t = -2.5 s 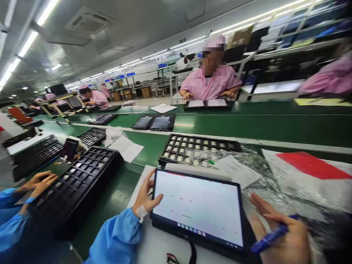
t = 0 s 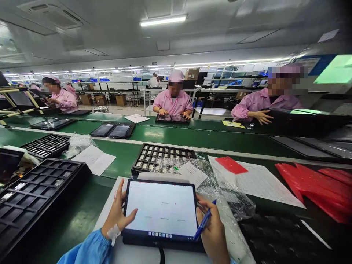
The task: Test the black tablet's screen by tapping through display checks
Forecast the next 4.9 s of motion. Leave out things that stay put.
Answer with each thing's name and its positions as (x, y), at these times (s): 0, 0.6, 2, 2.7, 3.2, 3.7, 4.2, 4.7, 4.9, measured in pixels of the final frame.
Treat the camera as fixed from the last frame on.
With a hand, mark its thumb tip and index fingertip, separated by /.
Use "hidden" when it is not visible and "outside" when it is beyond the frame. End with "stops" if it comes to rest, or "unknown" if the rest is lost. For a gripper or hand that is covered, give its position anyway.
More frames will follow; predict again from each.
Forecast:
left hand: (134, 204)/(120, 179) (136, 208)/(124, 181) (133, 204)/(128, 182) (130, 201)/(137, 190) (127, 197)/(129, 185) (127, 198)/(130, 185) (126, 202)/(132, 190) (140, 208)/(147, 194) (131, 200)/(128, 184)

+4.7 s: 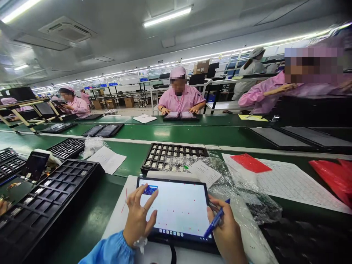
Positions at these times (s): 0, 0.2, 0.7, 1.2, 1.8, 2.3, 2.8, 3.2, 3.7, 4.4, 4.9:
left hand: (150, 205)/(156, 192) (141, 198)/(137, 182) (143, 199)/(135, 181) (136, 195)/(140, 184) (137, 195)/(141, 183) (145, 203)/(139, 183) (137, 194)/(141, 184) (137, 194)/(141, 184) (136, 194)/(140, 183) (135, 194)/(139, 184) (134, 194)/(133, 180)

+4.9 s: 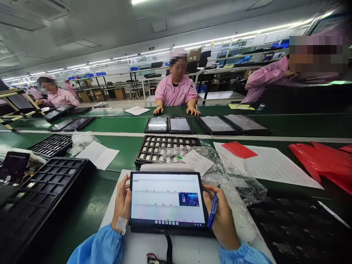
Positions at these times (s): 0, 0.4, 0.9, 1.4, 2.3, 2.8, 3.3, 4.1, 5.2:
blue pen: (214, 207) (214, 208) (214, 207) (214, 208) (213, 207) (213, 207) (212, 207) (202, 216) (208, 215)
left hand: (128, 189)/(127, 175) (130, 190)/(134, 178) (127, 188)/(126, 174) (125, 188)/(122, 174) (132, 190)/(133, 176) (131, 190)/(129, 174) (135, 191)/(129, 176) stops
right hand: (204, 191)/(203, 188) (203, 192)/(203, 188) (203, 192)/(203, 189) (203, 191)/(203, 188) (202, 192)/(203, 189) (202, 192)/(203, 189) (201, 192)/(202, 188) (186, 208)/(197, 210) (197, 218)/(197, 194)

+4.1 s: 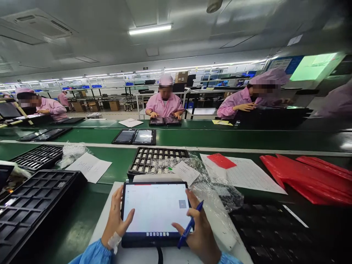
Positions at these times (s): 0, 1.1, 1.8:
blue pen: (190, 224) (197, 224) (198, 226)
right hand: (176, 218)/(185, 218) (187, 229)/(186, 203) (186, 214)/(194, 217)

